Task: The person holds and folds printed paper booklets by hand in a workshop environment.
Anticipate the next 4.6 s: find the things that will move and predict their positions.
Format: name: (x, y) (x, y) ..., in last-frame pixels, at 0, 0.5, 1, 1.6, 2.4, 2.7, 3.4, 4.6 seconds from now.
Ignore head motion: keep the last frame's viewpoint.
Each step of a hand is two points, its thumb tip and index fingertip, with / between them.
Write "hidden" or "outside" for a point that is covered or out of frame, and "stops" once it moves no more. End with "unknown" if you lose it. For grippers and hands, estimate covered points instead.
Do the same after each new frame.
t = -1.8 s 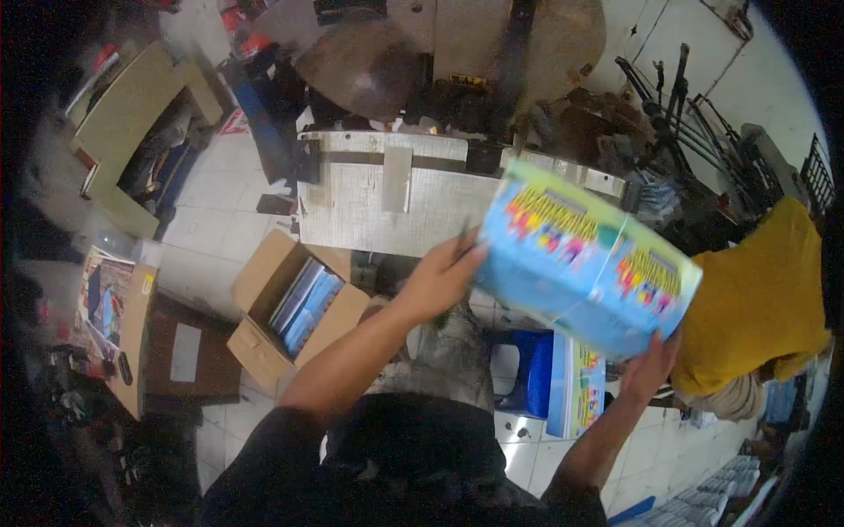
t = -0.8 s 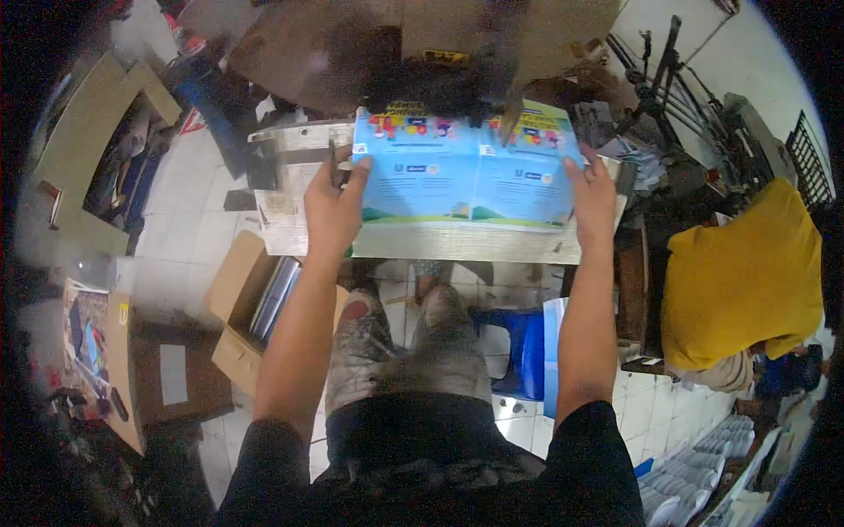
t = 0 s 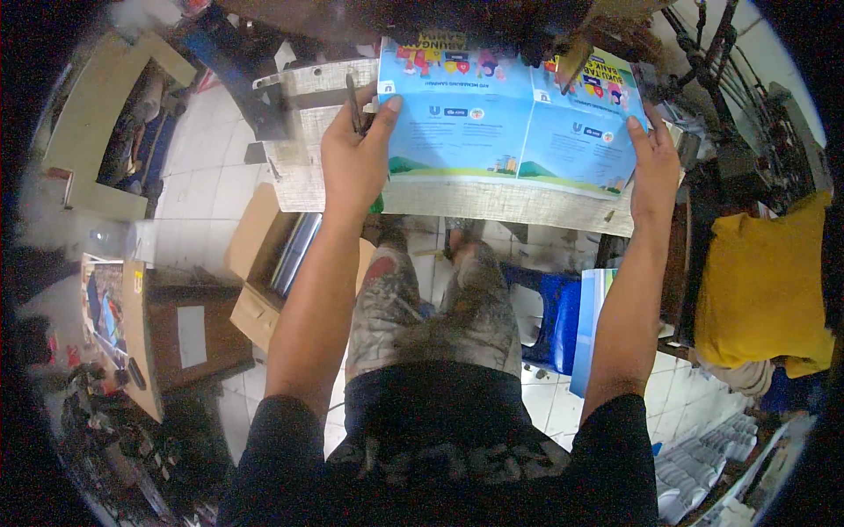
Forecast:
blue printed booklet with white inner pages: (520, 112) (519, 113) (521, 114) (520, 120) (519, 123) (519, 120) (517, 124) (464, 298)
green-handled screwdriver: (359, 126) (357, 129) (356, 129) (355, 136) (354, 143) (349, 144) (348, 147) (258, 365)
left hand: (393, 102)/(380, 91) (393, 106)/(384, 94) (393, 103)/(381, 89) (390, 110)/(377, 98) (389, 113)/(373, 100) (387, 113)/(370, 97) (382, 115)/(372, 103) (323, 362)/(310, 350)
right hand: (631, 117)/(643, 105) (632, 124)/(639, 111) (637, 123)/(646, 111) (631, 132)/(639, 117) (630, 134)/(633, 123) (633, 134)/(636, 119) (633, 135)/(626, 124) (620, 331)/(626, 333)

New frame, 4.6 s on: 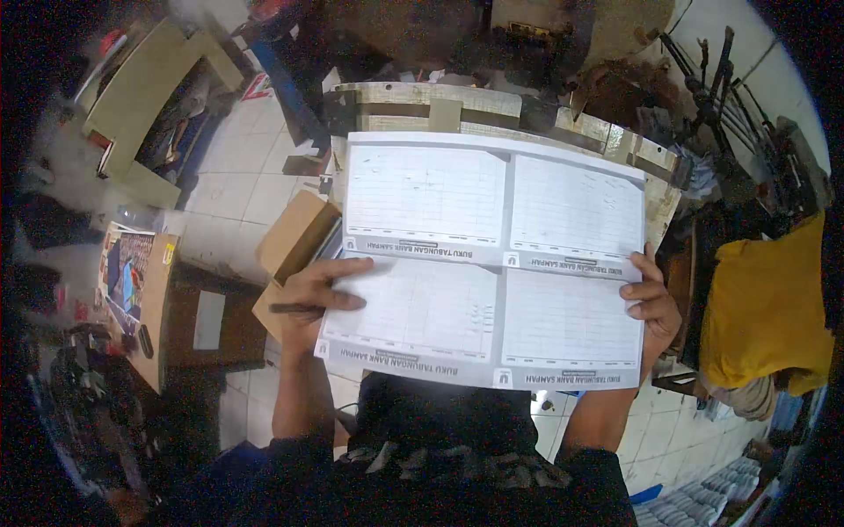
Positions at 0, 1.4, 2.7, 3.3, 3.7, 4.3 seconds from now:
blue printed booklet with white inner pages: (494, 263) (467, 286) (417, 325) (417, 323) (405, 316) (406, 313)
green-handled screwdriver: (303, 308) (257, 316) hidden (458, 310) (441, 294) (443, 308)
left hand: (365, 314)/(355, 302) (310, 314)/(306, 312) (370, 359)/(372, 343) (440, 335)/(414, 306) (384, 356)/(379, 332) (408, 361)/(394, 335)
right hand: (622, 307)/(628, 313) (621, 441)/(635, 399) (445, 363)/(439, 338) (451, 327)/(449, 325) (439, 314)/(440, 317) (438, 329)/(443, 330)

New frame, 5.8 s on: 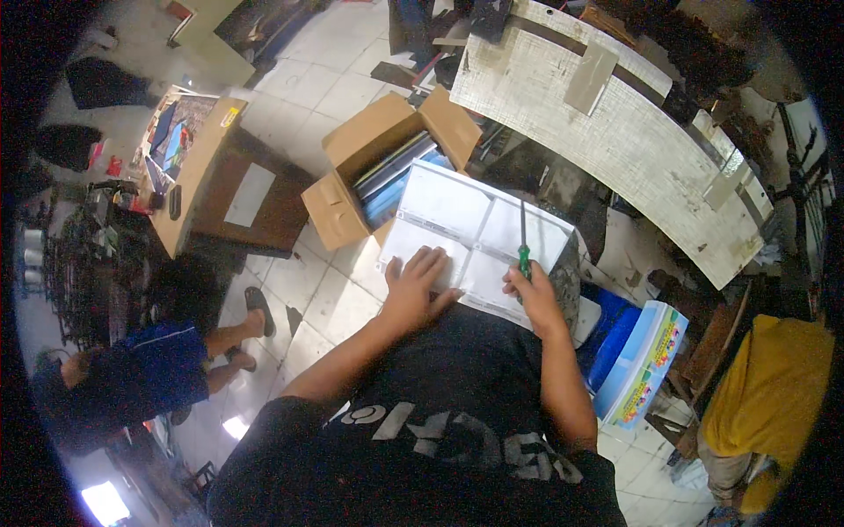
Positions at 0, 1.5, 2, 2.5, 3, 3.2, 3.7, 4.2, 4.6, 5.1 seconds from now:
green-handled screwdriver: (524, 250) (520, 246) (520, 246) (520, 245) (507, 248) (491, 257) (489, 271) (500, 269) (488, 266) (509, 258)
left hand: (457, 295)/(443, 256) (461, 297)/(457, 261) (460, 303)/(448, 260) (460, 300)/(447, 257) (468, 294)/(455, 253) (493, 248)/(495, 247) (483, 255)/(487, 266) (495, 254)/(494, 265) (488, 260)/(484, 268) (410, 268)/(409, 246)
right hand: (513, 270)/(510, 272) (508, 267)/(507, 272) (508, 267)/(506, 272) (508, 268)/(506, 273) (497, 272)/(501, 274) (487, 285)/(494, 269) (626, 203)/(625, 200) (604, 208)/(617, 204) (511, 283)/(532, 245) (502, 276)/(509, 269)

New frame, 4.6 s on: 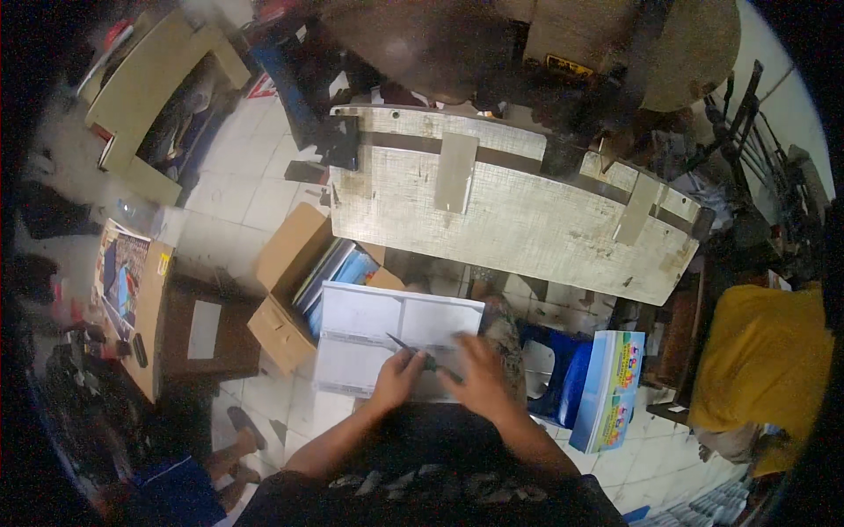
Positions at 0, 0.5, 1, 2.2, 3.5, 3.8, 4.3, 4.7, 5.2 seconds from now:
green-handled screwdriver: (425, 360) (445, 344) (438, 349) (434, 353) (434, 354) (434, 351) (434, 356) (430, 353) (426, 353)
left hand: (422, 356)/(423, 361) (353, 383)/(347, 365) (385, 394)/(384, 376) (389, 394)/(389, 376) (392, 399)/(391, 380) (392, 398)/(390, 381) (366, 328)/(359, 316) (349, 39)/(369, 45) (343, 42)/(363, 49)
right hand: (446, 374)/(456, 336) (442, 362)/(448, 353) (438, 368)/(443, 356) (435, 372)/(442, 354) (435, 372)/(441, 354) (437, 370)/(441, 354) (435, 375)/(442, 353) (433, 371)/(441, 351) (430, 373)/(438, 361)

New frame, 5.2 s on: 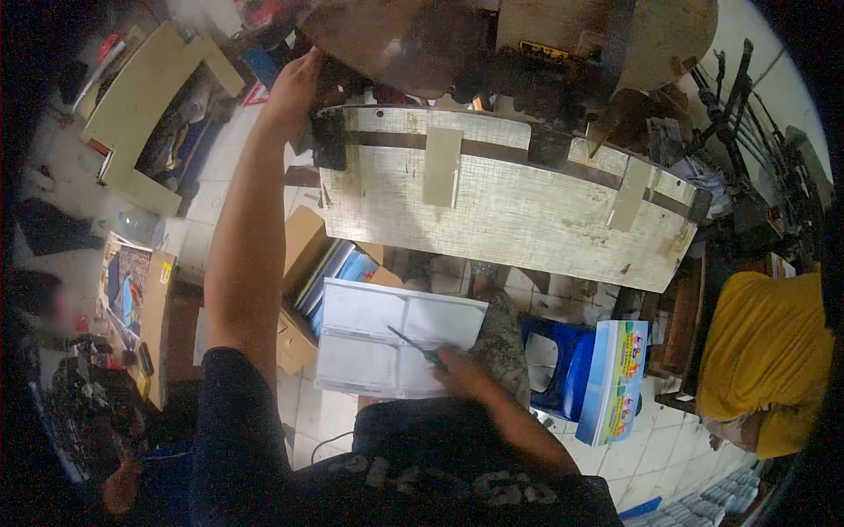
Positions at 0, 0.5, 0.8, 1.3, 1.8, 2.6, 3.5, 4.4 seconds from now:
blue printed booklet with white inner pages: (401, 340) (400, 340) (401, 340) (402, 337) (399, 342) (502, 289) (577, 265) (552, 192)
green-handled screwdriver: (426, 353) (426, 353) (427, 352) (418, 364) (470, 359) (585, 338) (611, 336) (666, 254)
left hand: (322, 51)/(343, 56) (321, 48)/(335, 54) (323, 44)/(342, 53) (321, 35)/(343, 58) (255, 115)/(268, 110) (406, 328)/(419, 310) (506, 249)/(506, 232) (457, 177)/(453, 164)
right hand: (431, 372)/(439, 360) (432, 370)/(440, 360) (432, 370)/(440, 360) (430, 377)/(434, 364) (435, 401)/(417, 378) (553, 354)/(564, 337) (586, 339)/(599, 319) (657, 238)/(656, 240)

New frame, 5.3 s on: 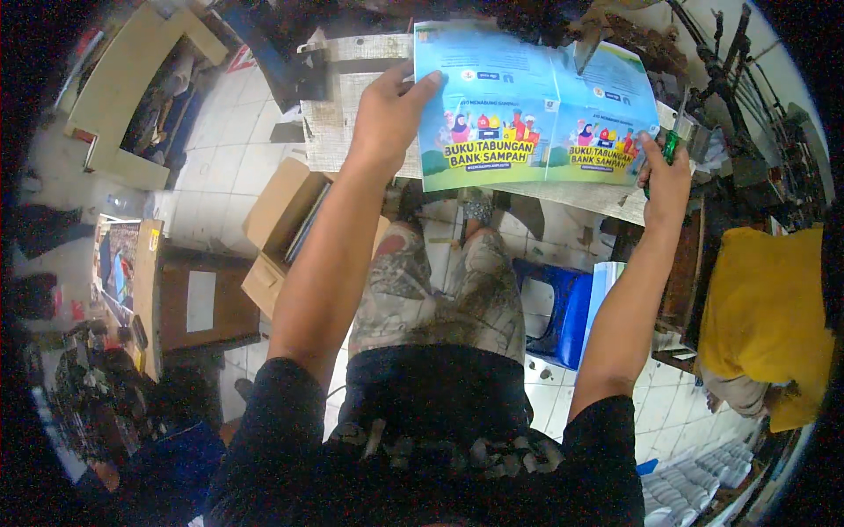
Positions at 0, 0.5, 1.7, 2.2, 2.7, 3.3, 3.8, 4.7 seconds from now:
blue printed booklet with white inner pages: (543, 111) (542, 111) (542, 112) (536, 113) (519, 118) (507, 120) (489, 123) (482, 124)
green-handled screwdriver: (670, 140) (669, 141) (666, 145) (661, 141) (656, 134) (640, 132) (628, 131) (623, 129)
left hand: (438, 79)/(430, 72) (435, 79)/(427, 66) (430, 79)/(424, 64) (427, 81)/(422, 71) (393, 80)/(387, 69) (387, 93)/(383, 84) (364, 102)/(358, 89) (357, 109)/(355, 96)
right hand: (646, 133)/(652, 140) (645, 136)/(653, 135) (648, 136)/(645, 143) (645, 135)/(641, 144) (641, 129)/(638, 141) (621, 128)/(619, 137) (608, 128)/(606, 140) (601, 126)/(600, 136)

